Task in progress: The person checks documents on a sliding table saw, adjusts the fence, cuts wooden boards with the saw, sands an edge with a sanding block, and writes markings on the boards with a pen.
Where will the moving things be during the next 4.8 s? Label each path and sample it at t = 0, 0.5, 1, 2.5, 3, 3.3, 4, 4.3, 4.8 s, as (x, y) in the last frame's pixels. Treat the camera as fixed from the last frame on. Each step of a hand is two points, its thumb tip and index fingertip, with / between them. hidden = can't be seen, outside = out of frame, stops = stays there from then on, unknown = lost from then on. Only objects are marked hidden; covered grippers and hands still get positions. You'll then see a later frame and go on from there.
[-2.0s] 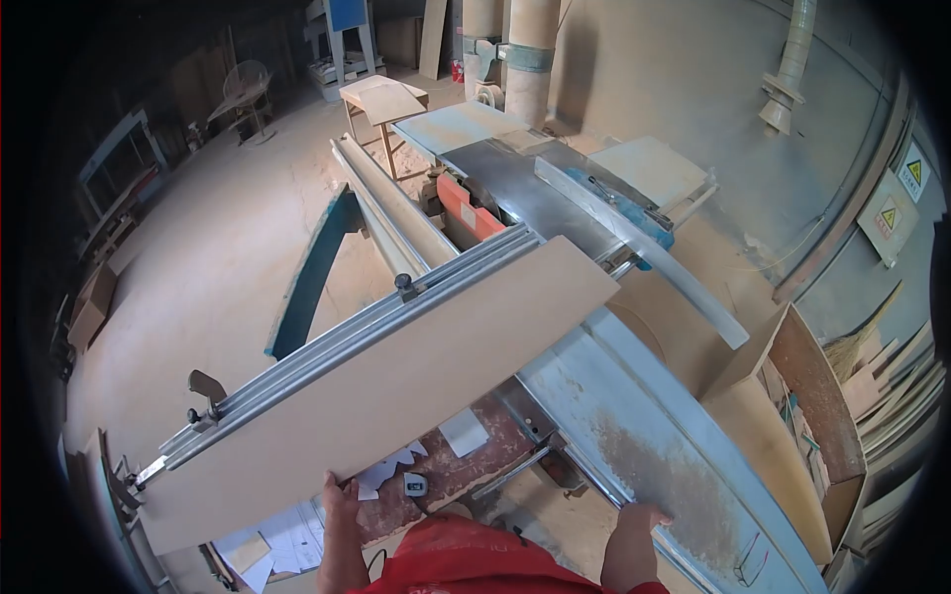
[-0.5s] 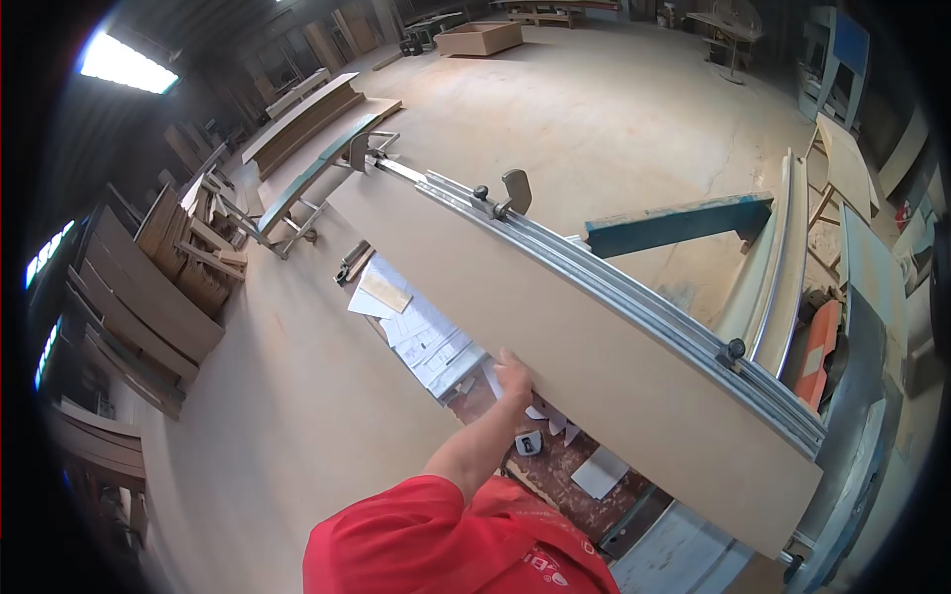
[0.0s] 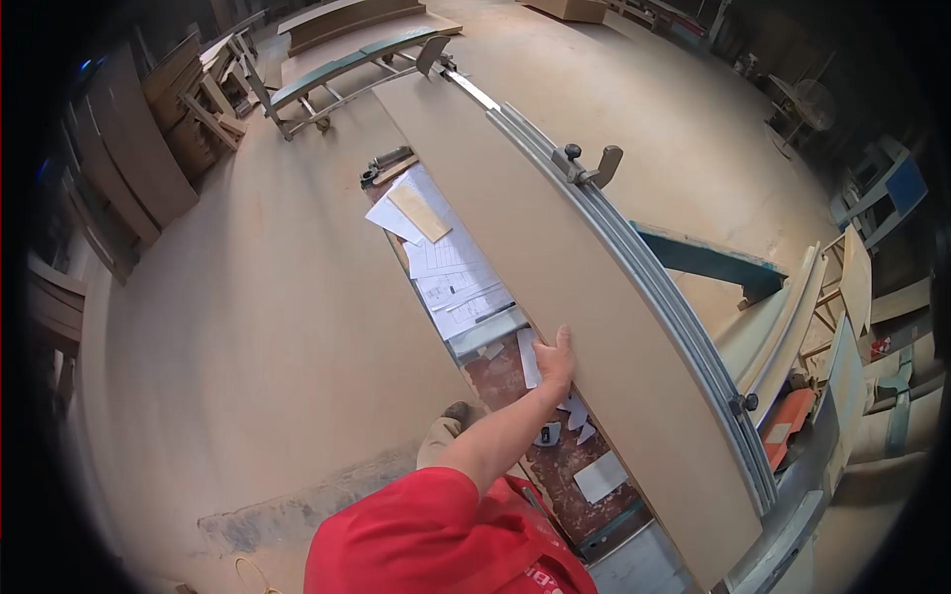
stack of long tan MDF boards: (594, 315) (605, 325) (675, 430) (682, 444) (656, 395) (674, 436) (665, 403) (659, 388) (669, 394)
saw's sliding table with crosscut fence: (632, 527) (632, 527) (642, 527) (637, 523) (614, 483) (634, 516) (619, 491) (608, 475) (613, 479)
small MDF offcut strips with a green face: hidden hidden hidden hidden hidden hidden (738, 586) (738, 586) (746, 563)
left hand: (565, 327)/(545, 337) (566, 324)/(557, 334) (560, 320)/(569, 318) (553, 322)/(548, 305) (538, 308)/(537, 292) (539, 309)/(538, 291) (543, 338)/(548, 313) (534, 305)/(534, 284) (549, 325)/(546, 302)
right hand: (682, 528)/(693, 523) (716, 569)/(719, 568) (667, 535)/(705, 531) (665, 531)/(703, 528) unknown

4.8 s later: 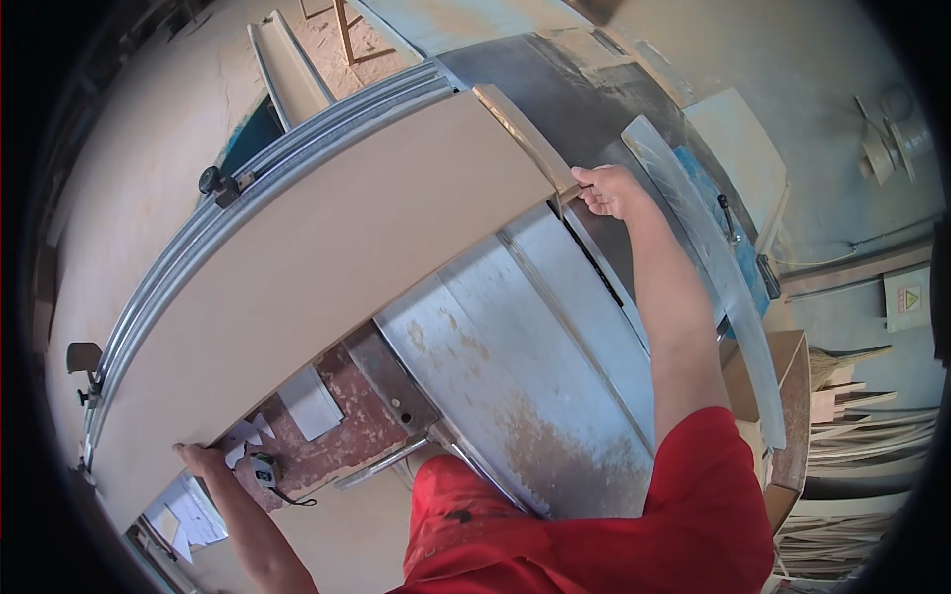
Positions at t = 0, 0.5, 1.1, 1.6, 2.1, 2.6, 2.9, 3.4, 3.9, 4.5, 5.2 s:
stack of long tan MDF boards: (288, 279) (292, 279) (296, 286) (305, 283) (307, 282) (291, 292) (286, 290) (326, 268) (272, 295) (222, 343) (175, 396)
saw's sliding table with crosscut fence: (377, 356) (376, 362) (383, 376) (382, 363) (389, 359) (401, 341) (395, 356) (377, 369) (393, 368) (395, 358) (418, 348)
small MDF offcut strips with a green face: (528, 140) (518, 125) (506, 110) (582, 192) (596, 216) (603, 338) (576, 346) (770, 384) hidden hidden hidden
left hand: (185, 443)/(178, 436) (183, 442)/(171, 435) (175, 439)/(169, 431) (174, 436)/(169, 433) (175, 422)/(173, 422) (195, 421)/(183, 412) (190, 426)/(180, 423) (195, 423)/(186, 420) (199, 425)/(180, 417) (177, 470)/(206, 468) (154, 455)/(172, 461)
right hand: (574, 171)/(582, 185) (586, 172)/(588, 174) (559, 152)/(568, 155) (614, 224)/(633, 204) (599, 271)/(640, 229) (587, 400)/(643, 363) (574, 410)/(610, 381) (741, 437)/(783, 422) (649, 580)/(615, 583) outside/(598, 588) (372, 439)/(386, 444)

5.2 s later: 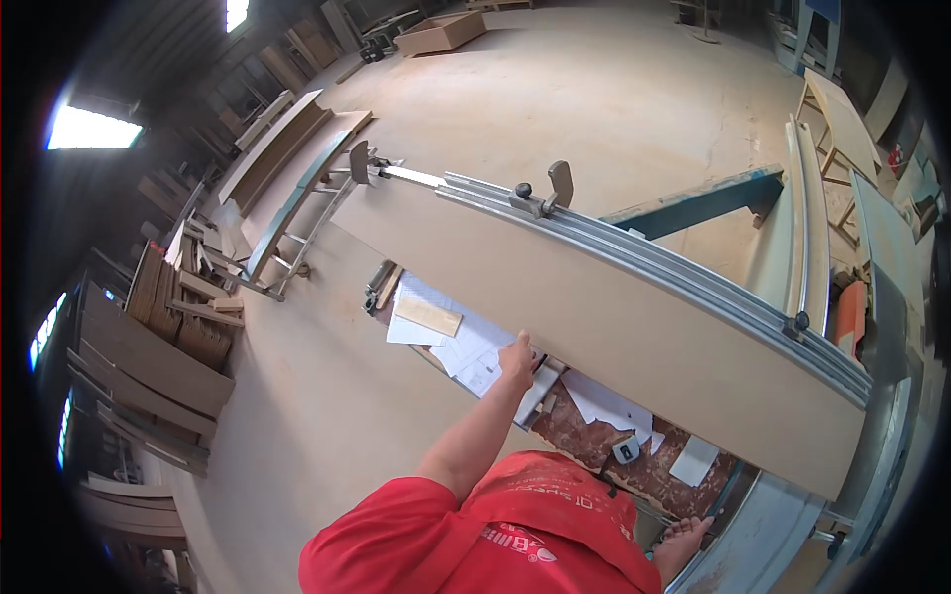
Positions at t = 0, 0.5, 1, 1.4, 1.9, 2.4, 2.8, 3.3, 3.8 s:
stack of long tan MDF boards: (594, 324) (586, 317) (590, 382) (532, 364) (496, 361) (452, 430) (436, 514) (479, 577) outside
saw's sliding table with crosscut fence: (740, 483) (773, 418) stops
left hand: (524, 330)/(525, 343) (508, 311)/(517, 321) (487, 357)/(504, 363) (488, 362)/(501, 371) (446, 374)/(467, 379) (392, 414)/(434, 423) (380, 494)/(425, 508) (426, 579)/(463, 593) outside
right hand: (714, 520)/(693, 517) (741, 440)/(725, 437) (746, 418)/(747, 437) (714, 366)/(721, 391) (707, 420)/(716, 440) outside outside outside outside

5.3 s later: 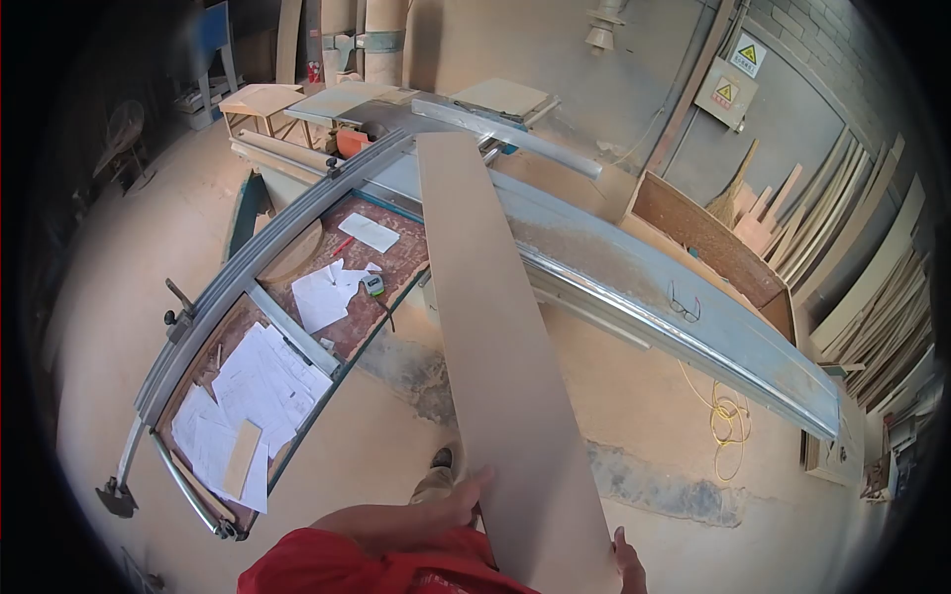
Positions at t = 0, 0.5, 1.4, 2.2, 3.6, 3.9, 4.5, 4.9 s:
stack of long tan MDF boards: (498, 349) (471, 419) (253, 581) (141, 472) (160, 439) (210, 392) (285, 302) (285, 302)
left hand: (494, 469)/(505, 479) (430, 492)/(450, 503) unknown
right hand: (616, 522)/(600, 543) outside outside (172, 566)/(191, 574) (176, 557)/(185, 566) outside outside (517, 577)/(503, 588)

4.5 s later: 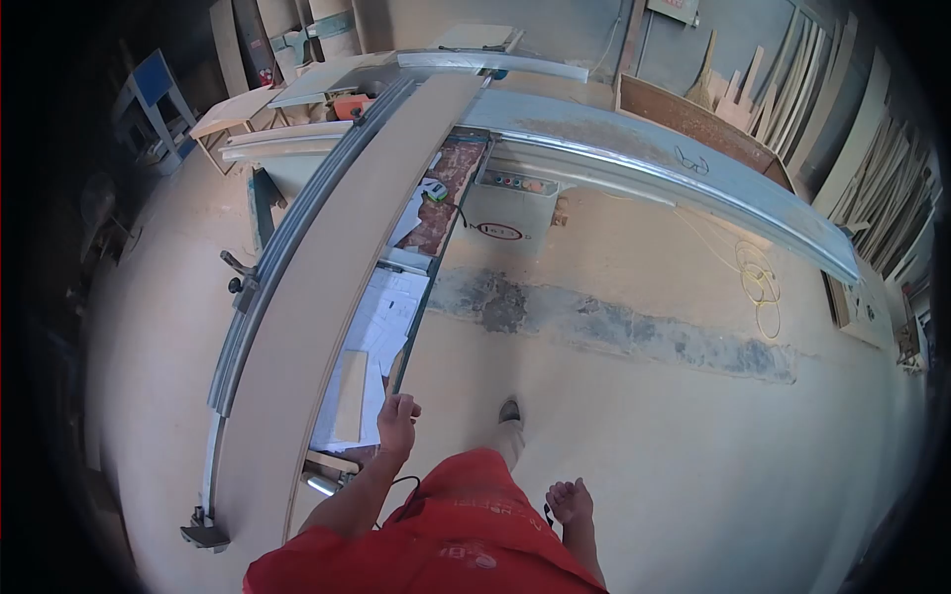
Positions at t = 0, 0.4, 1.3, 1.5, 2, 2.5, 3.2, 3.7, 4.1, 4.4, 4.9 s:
stack of long tan MDF boards: (334, 260) (334, 260) (364, 234) (363, 244) (364, 273) (362, 262) (355, 259) (371, 263) (372, 268) (372, 267) (391, 243)
saw's sliding table with crosscut fence: (468, 128) (468, 128) (456, 130) (449, 128) (449, 115) (452, 128) stops
left hand: (409, 393)/(414, 398) (438, 243)/(456, 252) (376, 214)/(391, 212) (370, 217)/(385, 215) (370, 213)/(389, 214) (370, 203)/(385, 213) (375, 203)/(382, 218) (373, 203)/(380, 219) (372, 205)/(377, 219) (373, 204)/(379, 217) (370, 209)/(370, 218)
right hand: (581, 478)/(565, 483) (644, 423)/(639, 434) (583, 170)/(590, 166) (585, 167)/(591, 165) (516, 135)/(523, 138) (474, 121)/(482, 126) (466, 70)/(473, 75) (449, 77)/(461, 81) stops

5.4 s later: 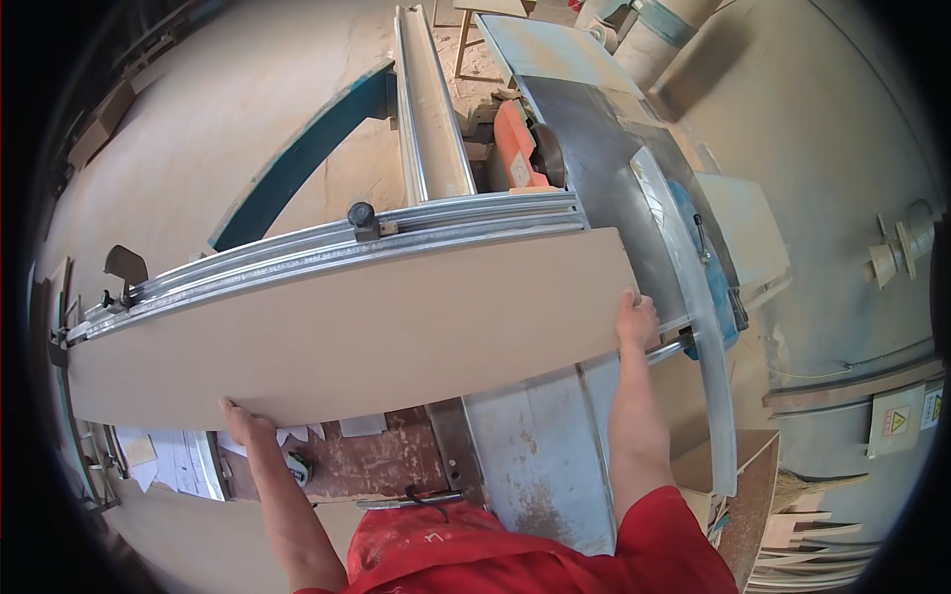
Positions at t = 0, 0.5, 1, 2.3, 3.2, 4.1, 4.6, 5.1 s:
stack of long tan MDF boards: (349, 330) (334, 345) (369, 334) (409, 347) (399, 351) (361, 338) (382, 327) (413, 316)
saw's sliding table with crosscut fence: (449, 423) (449, 423) (450, 425) (452, 428) (452, 425) (453, 432) (456, 424) (474, 401)
left hand: (224, 398)/(225, 391) (218, 399)/(222, 392) (223, 396)/(227, 389) (347, 276)/(312, 216) (341, 264)/(308, 206) (353, 261)/(306, 216) (349, 262)/(304, 215) (357, 259)/(310, 212)
right hand: (628, 290)/(642, 299) (490, 394)/(505, 337) (478, 396)/(488, 344) (478, 402)/(490, 357) (477, 401)/(492, 357) (473, 397)/(484, 346) (475, 397)/(488, 347) (611, 192)/(616, 167)

